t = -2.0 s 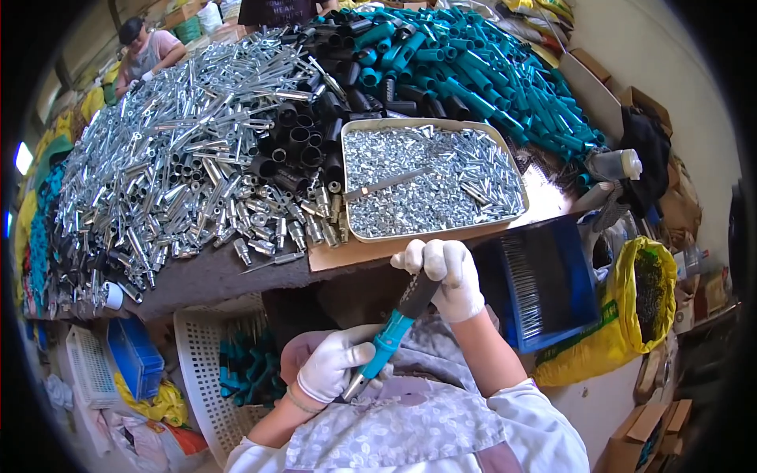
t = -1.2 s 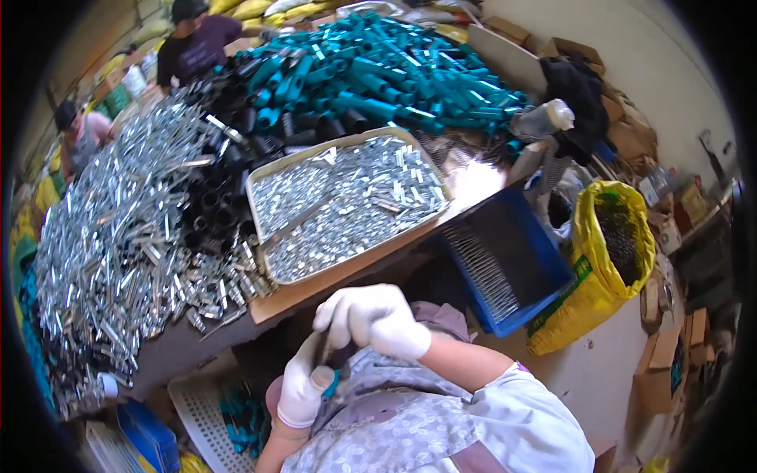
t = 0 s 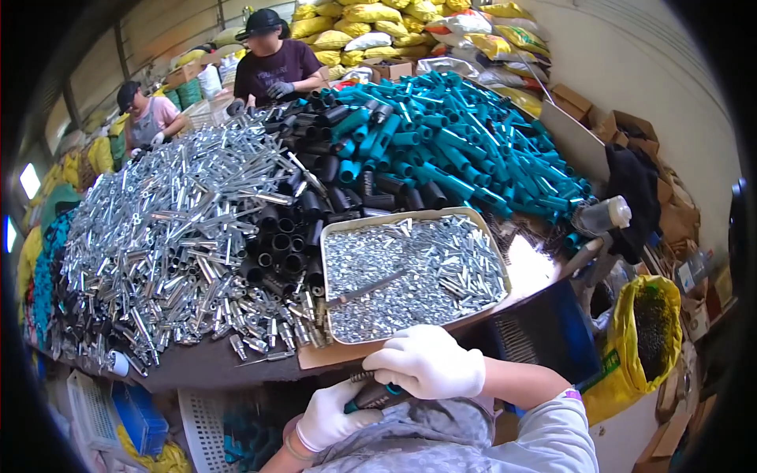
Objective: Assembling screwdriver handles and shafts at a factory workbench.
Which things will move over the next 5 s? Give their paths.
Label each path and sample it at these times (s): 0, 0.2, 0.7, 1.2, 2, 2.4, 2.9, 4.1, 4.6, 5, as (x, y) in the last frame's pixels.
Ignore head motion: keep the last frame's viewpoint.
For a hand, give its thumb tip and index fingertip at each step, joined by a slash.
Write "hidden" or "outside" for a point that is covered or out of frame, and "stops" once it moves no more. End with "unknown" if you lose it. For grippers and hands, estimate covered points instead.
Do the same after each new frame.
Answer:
teal tool barrel with black grip: (369, 397) (334, 384) (294, 363) (301, 373) (332, 406) (336, 419) (338, 444) (316, 424) (327, 448) (289, 416)
long dark coil spring: (361, 377) (344, 368) (309, 347) (314, 362) (365, 383) (372, 400) hidden hidden hidden hidden
teal and black pistol-grip handle: hidden hidden hidden (353, 122) (425, 347) (420, 373) (407, 404) (402, 429) (396, 434) (307, 410)
left hand: (383, 413)/(367, 372) (358, 407)/(341, 366) (313, 381)/(295, 347) (315, 388)/(297, 349) (353, 429)/(330, 387) (353, 440)/(335, 401) (343, 461)/(354, 432) (315, 431)/(326, 404) (332, 443)/(330, 428) (313, 426)/(303, 414)
right hand: (384, 372)/(377, 358) (371, 363)/(362, 353) (319, 162)/(318, 155) (357, 137)/(350, 128) (424, 369)/(440, 315) (430, 384)/(432, 337) (399, 441)/(373, 439) (388, 443)/(360, 412) (410, 377)/(374, 359) (359, 432)/(338, 410)

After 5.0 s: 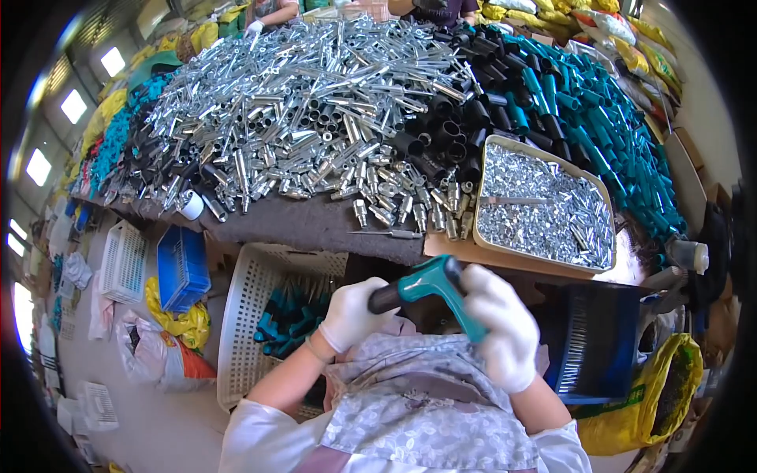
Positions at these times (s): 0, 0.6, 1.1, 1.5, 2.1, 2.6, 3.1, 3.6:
teal tool barrel with black grip: (378, 302) (399, 331) (406, 335) (442, 312) (440, 321) (457, 354) (466, 340) (469, 340)
teal and black pistol-grip handle: (442, 287) (455, 333) (474, 339) (471, 363) (516, 335) (520, 337) (524, 340) (530, 339)
steel nozzle tip: hidden hidden hidden (359, 210) (381, 293) (407, 330) (407, 316) (419, 321)
left hand: (399, 320)/(394, 304) (404, 328)/(407, 314) (400, 334)/(411, 323) (363, 218)/(359, 198) (381, 281)/(385, 281) (395, 347)/(418, 336) (400, 331)/(415, 316) (403, 340)/(418, 334)
right hand: (492, 325)/(472, 298) (486, 340)/(468, 319) (433, 324)/(437, 316) (432, 330)/(432, 309) (435, 333)/(430, 297) (442, 347)/(431, 342) (448, 346)/(444, 326) (448, 349)/(450, 325)

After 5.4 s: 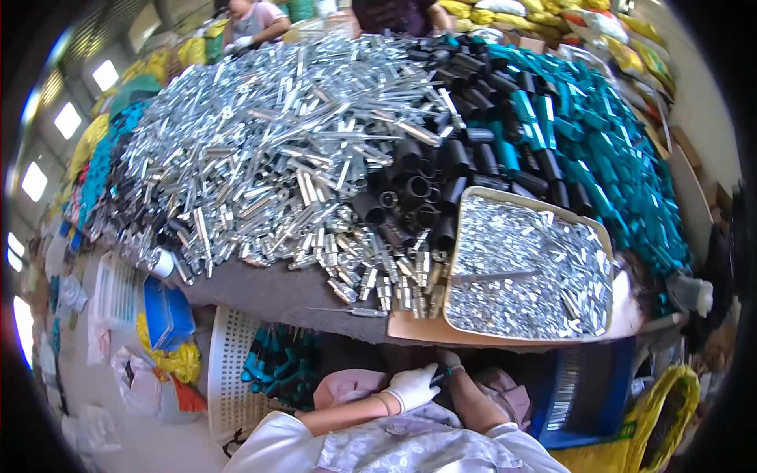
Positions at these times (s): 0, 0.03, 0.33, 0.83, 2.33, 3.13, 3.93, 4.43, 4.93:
teal slotted plastic sleeve: hidden hidden hidden hidden hidden (530, 111) (520, 114) (479, 178) (479, 178)
left hand: (443, 386)/(439, 368) (445, 387)/(439, 371) (437, 378)/(431, 369) (438, 381)/(439, 368) (320, 408)/(312, 405) (337, 297)/(347, 280) (335, 295)/(347, 278) (341, 309)/(350, 295) (323, 316)/(333, 300)
right hand: (422, 354)/(425, 347) (426, 352)/(429, 345) (428, 345)/(429, 341) (440, 346)/(442, 340) (445, 382)/(438, 380) (519, 146)/(520, 150) (511, 137)/(519, 136) (508, 114)/(515, 115) (502, 132)/(515, 122)

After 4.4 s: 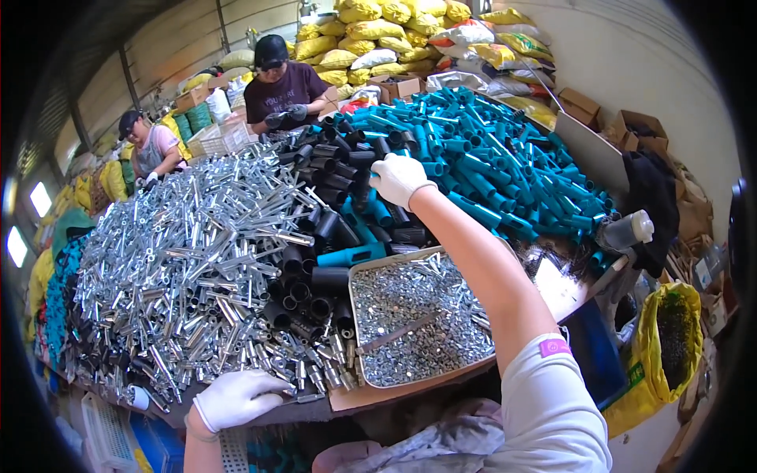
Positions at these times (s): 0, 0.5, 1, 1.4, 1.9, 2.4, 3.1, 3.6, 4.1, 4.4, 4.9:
teal and black pistol-grip handle: hidden (383, 199) (396, 243) stops
steel tube: hidden hidden (215, 347) (225, 345) (271, 430) (391, 457) (377, 461) (364, 456) (361, 438) (394, 444) (409, 455)
slim steel inner sleeve: hidden hidden hidden (256, 279) (305, 393) (408, 452) hidden hidden hidden hidden hidden
short wide coil spring: hidden hidden hidden hidden hidden hidden hidden (431, 243) (428, 424) (442, 433) hidden
left hand: (280, 404)/(285, 391) (269, 414)/(274, 399) (234, 354)/(226, 347) (223, 365)/(212, 360) (273, 445)/(264, 434) outside/(383, 435) (388, 469)/(376, 451) (374, 465)/(356, 445) (333, 448)/(303, 405) (378, 458)/(371, 426) (410, 463)/(409, 447)
right hand: (364, 184)/(373, 180) (367, 202)/(379, 185) (396, 245)/(394, 236) (261, 285)/(265, 283) (323, 385)/(315, 373) (433, 445)/(407, 444) (435, 245)/(446, 242) (431, 245)/(435, 239) (463, 416)/(454, 399) (453, 432)/(439, 418) (502, 398)/(497, 389)

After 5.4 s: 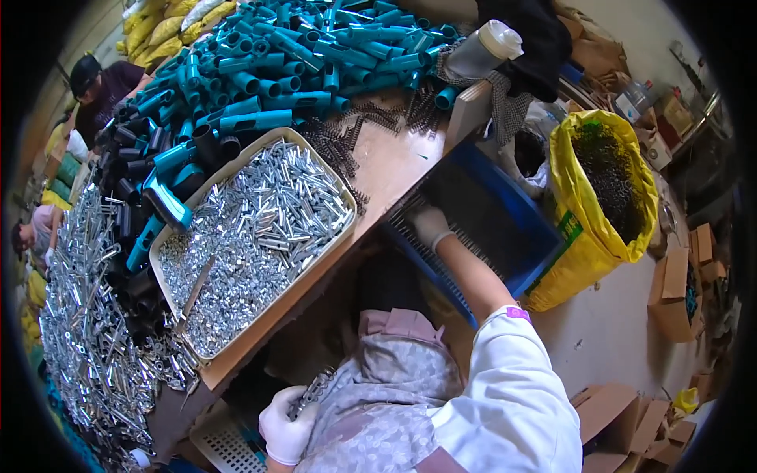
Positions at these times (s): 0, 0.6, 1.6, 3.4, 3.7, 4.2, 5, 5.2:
steel tube: (311, 394) (303, 385) (236, 415) (279, 439) (285, 436) (288, 434) (278, 427) (280, 423)
short wide coil spring: hidden hidden (226, 380) (293, 416) (302, 416) (303, 407) (292, 403) (295, 396)
thin steel shaft: (416, 215) (401, 274) (279, 418) (298, 405) (304, 415) (309, 402) hidden hidden
teal slotted plastic sleeve: hidden hidden hidden hidden hidden hidden (230, 138) (260, 119)
left hand: (312, 406)/(302, 394) (312, 407)/(298, 387) (244, 428)/(229, 410) (287, 446)/(272, 437) (295, 446)/(280, 435) (294, 444)/(279, 434) (285, 439)/(272, 426) (286, 434)/(274, 421)
right hand: (414, 220)/(404, 212) (408, 270)/(410, 256) (282, 425)/(281, 413) (302, 419)/(299, 408) (304, 430)/(299, 413) (307, 432)/(289, 402) (289, 164)/(277, 157) (281, 112)/(279, 104)

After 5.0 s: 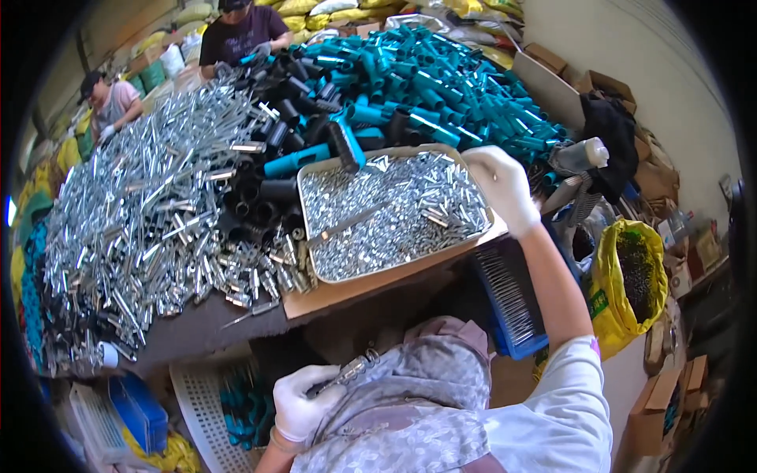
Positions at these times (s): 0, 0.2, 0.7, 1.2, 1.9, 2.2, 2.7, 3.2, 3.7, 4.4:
short wide coil spring: (371, 355) (375, 350) (373, 338) hidden hidden hidden hidden hidden hidden hidden
teal slotted plastic sleeve: (435, 131) (433, 131) (426, 165) (381, 364) (369, 382) (372, 375) (376, 377) (377, 365) (354, 381) (366, 388)
left hand: (342, 390)/(335, 373) (346, 386)/(339, 369) (342, 379)/(334, 362) (351, 398)/(341, 377) (376, 405)/(372, 365) (381, 401)/(373, 361) (390, 389)/(383, 356) (379, 385)/(370, 353) (375, 388)/(364, 358) (372, 400)/(372, 375)
right hand: (469, 172)/(462, 163) (449, 135)/(449, 128) (437, 146)/(446, 117) (405, 360)/(398, 337) (381, 384)/(364, 348) (384, 380)/(361, 343) (393, 354)/(379, 327) (460, 218)/(461, 215) (382, 380)/(377, 370) (383, 395)/(390, 373)

